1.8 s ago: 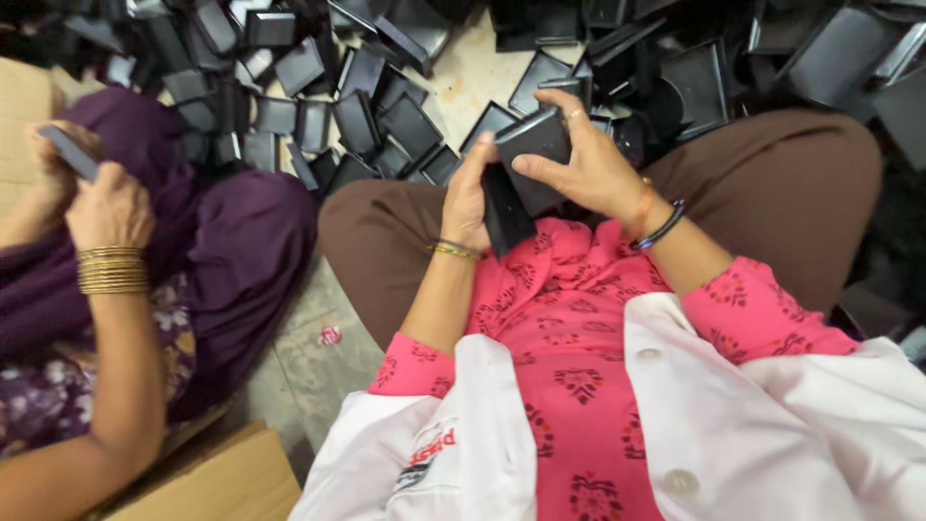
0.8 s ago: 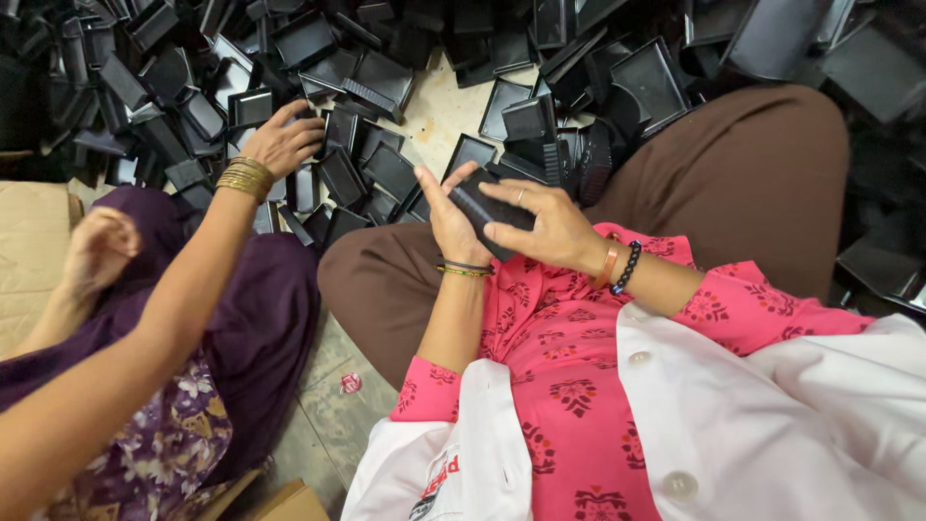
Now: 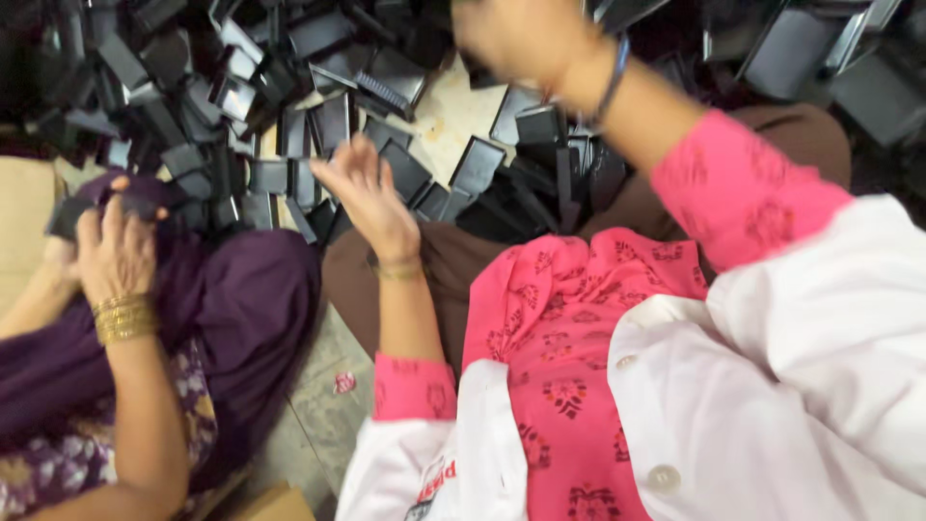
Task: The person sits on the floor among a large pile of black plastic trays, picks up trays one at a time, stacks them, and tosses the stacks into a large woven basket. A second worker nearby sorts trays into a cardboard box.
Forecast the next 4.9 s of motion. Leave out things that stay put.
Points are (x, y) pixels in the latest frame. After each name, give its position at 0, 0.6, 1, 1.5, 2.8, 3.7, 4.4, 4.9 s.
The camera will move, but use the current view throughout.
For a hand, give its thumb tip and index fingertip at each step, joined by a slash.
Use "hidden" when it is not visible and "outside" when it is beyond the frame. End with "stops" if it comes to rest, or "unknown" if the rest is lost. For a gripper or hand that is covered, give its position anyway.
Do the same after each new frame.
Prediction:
black plastic tray: hidden (497, 163) (425, 200) (504, 230) (490, 229) (518, 236) (513, 218) (484, 134)
black plastic tray: hidden hidden (501, 211) (505, 186) (477, 206) hidden hidden hidden
left hand: (316, 174)/(348, 137) (437, 154)/(443, 115) (418, 179)/(395, 160) (489, 169)/(508, 160) (473, 186)/(456, 150) (519, 194)/(533, 184) (485, 167)/(507, 176) (492, 151)/(500, 160)
right hand: (462, 58)/(487, 21) (539, 140)/(537, 131) (513, 204)/(537, 176) (510, 224)/(511, 181) (508, 209)/(498, 190) (521, 172)/(524, 163) (656, 123)/(650, 114) (614, 100)/(629, 92)

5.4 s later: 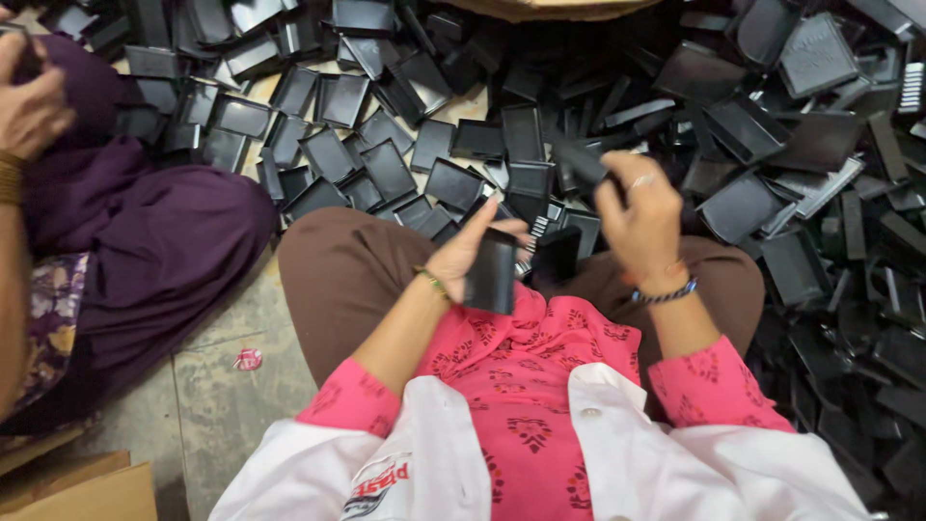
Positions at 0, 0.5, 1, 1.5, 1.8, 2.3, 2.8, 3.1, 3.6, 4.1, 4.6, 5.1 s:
black plastic tray: (492, 271) (510, 192) (485, 197) hidden hidden hidden hidden hidden hidden hidden hidden hidden
black ribbed plastic tray: (580, 164) (586, 168) (508, 223) (497, 115) hidden hidden hidden hidden hidden hidden hidden hidden
black plastic tray: hidden hidden hidden hidden hidden (442, 212) (453, 226) (475, 225) (458, 182) hidden hidden hidden
black ribbed plastic tray: hidden hidden hidden hidden hidden hidden (488, 138) (494, 202) (480, 204) (541, 63) hidden hidden
black plastic tray: hidden hidden hidden hidden hidden hidden hidden hidden hidden hidden (443, 204) (465, 233)
left hand: (492, 200)/(520, 223) (477, 173)/(476, 166) (491, 184)/(494, 161) (428, 198)/(442, 180) (404, 180)/(416, 182) (444, 190)/(449, 180) (453, 178)/(450, 173) (449, 155)/(476, 147) (455, 165)/(455, 134) (371, 173)/(386, 162) (425, 171)/(411, 159) (445, 168)/(470, 181)
right hand: (606, 186)/(607, 165) (560, 205)/(584, 175) (500, 245)/(514, 203) (534, 191)/(531, 177) (528, 187)/(543, 157) (474, 201)/(475, 187) (497, 167)/(505, 148) (487, 217)/(497, 182) (471, 229)/(485, 185) (547, 119)/(540, 109) (466, 199)/(468, 197) (520, 172)/(517, 174)

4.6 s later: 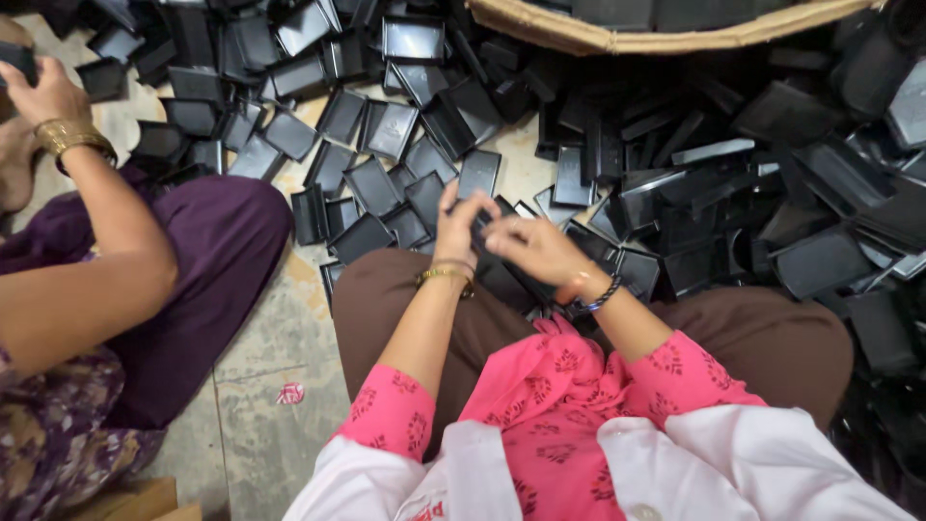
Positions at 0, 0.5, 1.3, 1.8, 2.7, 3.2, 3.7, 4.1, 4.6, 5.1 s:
black plastic tray: (485, 232) (509, 265) (505, 267) hidden hidden hidden hidden hidden hidden hidden
black ribbed plastic tray: hidden (533, 203) (512, 254) (651, 68) hidden hidden hidden hidden hidden hidden
black plastic tray: hidden hidden hidden hidden (456, 216) (475, 234) hidden hidden hidden hidden
black ribbed plastic tray: hidden (595, 161) (595, 161) (595, 161) (576, 156) (481, 223) (656, 43) hidden hidden hidden
black plastic tray: hidden hidden (561, 197) (561, 197) (561, 197) (561, 197) (561, 197) (538, 182) (435, 207) (522, 248)
black ribbed plastic tray: hidden hidden hidden hidden hidden hidden (497, 219) (497, 219) (492, 227) (544, 223)
left hand: (468, 198)/(452, 184) (491, 198)/(515, 211) (452, 199)/(507, 213) (350, 199)/(381, 188) (404, 166)/(456, 167) (427, 185)/(476, 183) (385, 176)/(425, 171) (432, 173)/(458, 190) (399, 166)/(417, 172) (505, 181)/(530, 190)
right hand: (510, 229)/(511, 226) (572, 207)/(568, 207) (521, 312)/(538, 261) (602, 146)/(586, 148) (554, 175)/(582, 130) (487, 265)/(495, 215) (597, 115)/(586, 123) (514, 181)/(524, 182) (501, 211)/(495, 195) (542, 269)/(556, 222)

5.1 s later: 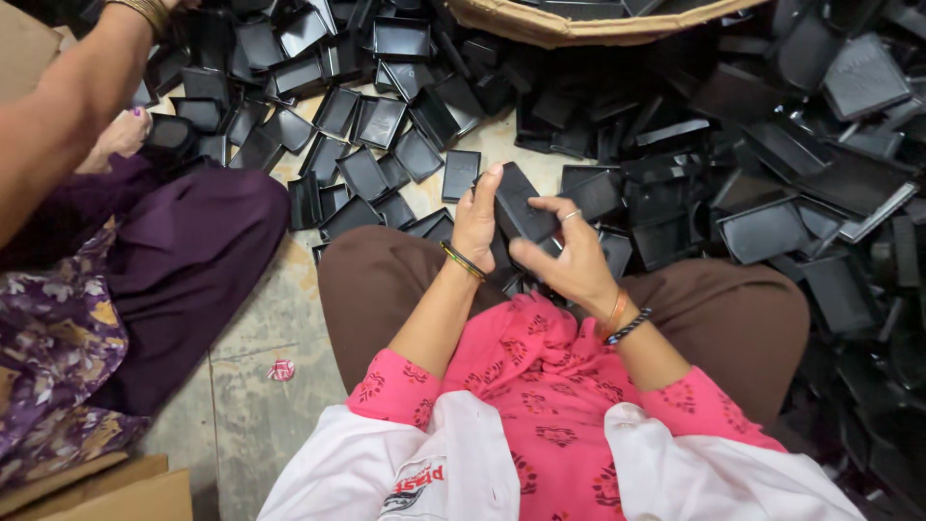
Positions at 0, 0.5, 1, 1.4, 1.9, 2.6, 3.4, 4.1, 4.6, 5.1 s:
black plastic tray: (503, 232) (489, 235) (497, 247) (487, 251) hidden hidden hidden hidden hidden hidden
black ribbed plastic tray: (522, 204) (503, 229) (509, 236) (495, 241) (637, 49) hidden hidden hidden hidden hidden
black plastic tray: hidden hidden hidden hidden hidden (194, 277) (391, 250) (347, 211) (495, 239) (509, 190)
left hand: (485, 165)/(510, 176) (446, 176)/(493, 175) (453, 190)/(498, 192) (448, 194)/(493, 204) (389, 180)/(427, 175) (254, 271)/(216, 248) (410, 235)/(403, 196) (310, 178)/(317, 176) (500, 178)/(504, 183) (494, 120)/(502, 124)
right hand: (519, 245)/(532, 202) (505, 273)/(517, 218) (509, 273)/(521, 229) (502, 290)/(512, 244) (551, 149)/(551, 150) (489, 280)/(468, 262) (416, 194)/(397, 185) (428, 228)/(436, 226) (491, 177)/(487, 164) unknown

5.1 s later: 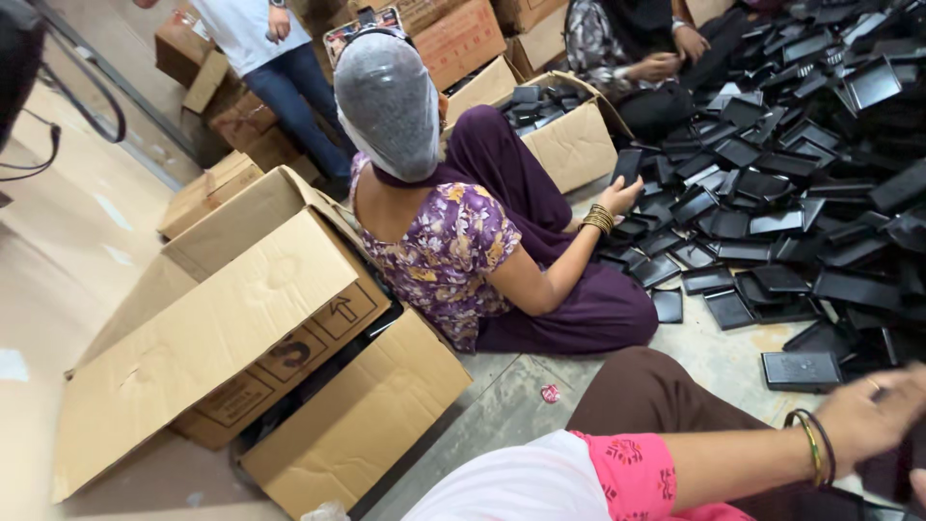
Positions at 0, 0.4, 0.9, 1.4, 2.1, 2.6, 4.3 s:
black plastic tray: (890, 466) (922, 450) (900, 507) hidden hidden hidden hidden
black plastic tray: hidden hidden hidden hidden (838, 489) (780, 416) hidden
black ribbed plastic tray: hidden hidden hidden hidden (920, 463) (919, 416) hidden
left hand: outside (921, 400)/outside (920, 466)/outside (757, 413)/(768, 421) (839, 425)/(838, 412) (804, 392)/(792, 375) (768, 349)/(795, 360)

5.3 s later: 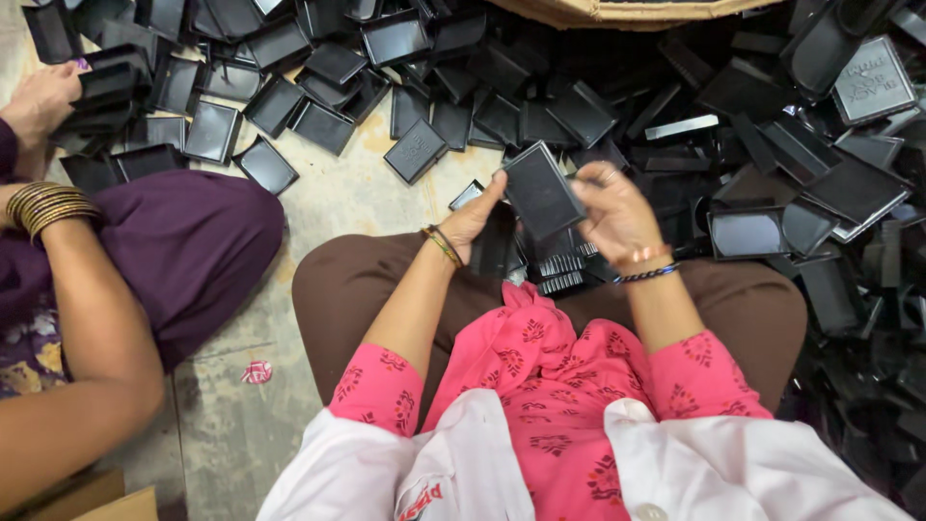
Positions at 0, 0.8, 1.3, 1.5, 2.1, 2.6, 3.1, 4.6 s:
black plastic tray: (495, 243) (491, 222) hidden hidden hidden hidden hidden hidden
black ribbed plastic tray: (543, 191) (498, 203) (608, 9) hidden hidden hidden hidden hidden
black plastic tray: hidden hidden hidden (584, 102) (460, 201) (462, 198) (488, 186) hidden
black ribbed plastic tray: hidden hidden hidden hidden (535, 141) (471, 191) (495, 177) hidden
left hand: (497, 180)/(514, 194) (492, 171)/(490, 153) (416, 154)/(443, 146) (428, 152)/(446, 156) (411, 157)/(456, 155) (430, 155)/(463, 153) (423, 148)/(452, 157) (466, 163)/(500, 179)
right hand: (578, 187)/(582, 177) (498, 224)/(514, 184) (608, 63)/(603, 64) (563, 129)/(578, 104) (543, 159)/(536, 111) (468, 217)/(472, 179) (522, 194)/(526, 189) (548, 161)/(537, 170)

